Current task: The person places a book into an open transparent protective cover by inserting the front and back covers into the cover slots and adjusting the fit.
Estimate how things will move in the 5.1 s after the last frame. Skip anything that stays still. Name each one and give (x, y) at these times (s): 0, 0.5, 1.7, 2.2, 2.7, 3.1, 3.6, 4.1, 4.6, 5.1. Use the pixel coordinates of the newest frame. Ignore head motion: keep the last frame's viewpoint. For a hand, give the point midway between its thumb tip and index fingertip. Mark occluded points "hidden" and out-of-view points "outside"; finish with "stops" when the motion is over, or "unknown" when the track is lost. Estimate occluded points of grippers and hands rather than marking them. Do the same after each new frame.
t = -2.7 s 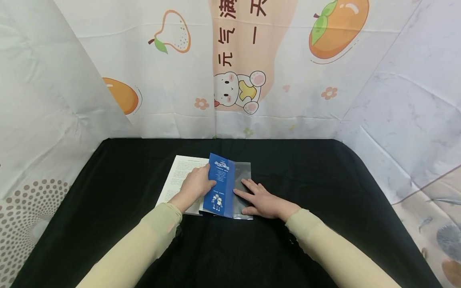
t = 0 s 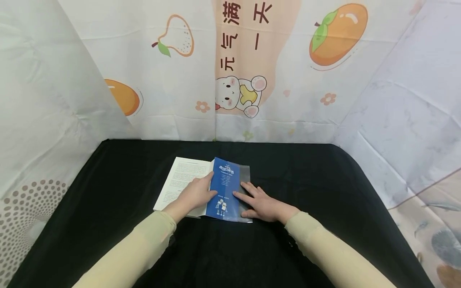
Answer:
left hand: (218, 182) (217, 193) (216, 204) (217, 204) stops

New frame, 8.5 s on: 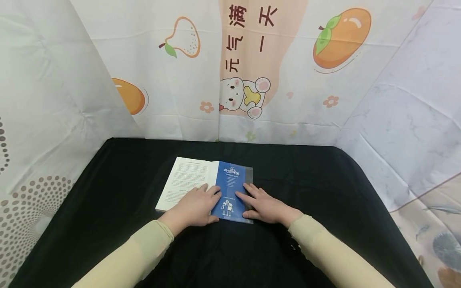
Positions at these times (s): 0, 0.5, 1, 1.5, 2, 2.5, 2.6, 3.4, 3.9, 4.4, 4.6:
transparent plastic book cover: (242, 190) (243, 189) (245, 188) (246, 186) (245, 183) (245, 181) (245, 181) (242, 180) stops
right hand: (244, 205) (246, 195) (254, 181) (259, 183) (251, 188) (251, 186) (251, 186) (249, 185) stops

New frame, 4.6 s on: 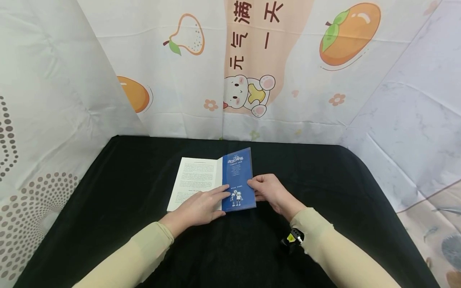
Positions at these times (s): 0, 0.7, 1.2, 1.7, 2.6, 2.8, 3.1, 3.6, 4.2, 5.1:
blue paperback book: (214, 183) (218, 182) (214, 185) (214, 187) (209, 187) stops
transparent plastic book cover: (244, 179) (244, 177) (234, 175) (223, 181) (211, 185) (210, 186) (209, 187) stops
left hand: (233, 205) (244, 196) (238, 181) (223, 178) (202, 186) (199, 188) (197, 186) (192, 182) (195, 185) (197, 195)
right hand: (251, 185) (251, 182) (240, 178) (227, 189) (226, 213) (226, 214) unknown

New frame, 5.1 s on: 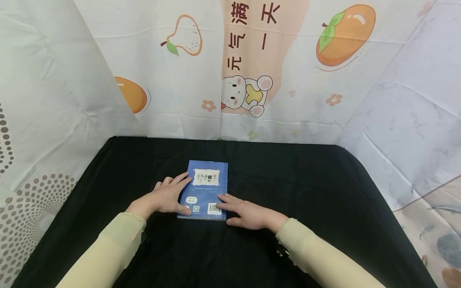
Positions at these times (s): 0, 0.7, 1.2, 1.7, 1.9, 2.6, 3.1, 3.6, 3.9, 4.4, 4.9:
blue paperback book: (205, 190) (204, 190) (205, 191) (211, 191) (217, 192) (225, 189) (224, 185) (225, 184) (226, 184) (230, 183) (229, 179)
transparent plastic book cover: (205, 190) (204, 190) (205, 191) (211, 191) (217, 192) (225, 189) (224, 185) (225, 184) (226, 184) (230, 183) (229, 179)
left hand: (195, 196) (194, 195) (195, 195) (200, 197) (205, 199) (218, 190) (217, 182) (218, 180) (220, 180) (227, 183) (231, 173)

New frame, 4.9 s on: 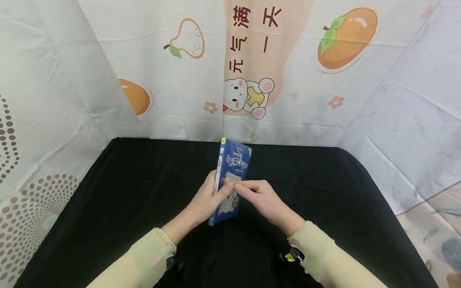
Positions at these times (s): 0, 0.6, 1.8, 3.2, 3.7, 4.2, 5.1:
blue paperback book: (230, 181) (224, 182) (228, 183) (228, 182) (227, 187) (229, 190) (235, 198)
transparent plastic book cover: (230, 181) (224, 182) (228, 183) (228, 182) (227, 187) (229, 190) (235, 198)
left hand: (232, 175) (221, 173) (218, 173) (216, 167) (215, 171) (218, 180) (230, 210)
right hand: (237, 185) (233, 184) (248, 174) (243, 188) (242, 192) (246, 192) (254, 203)

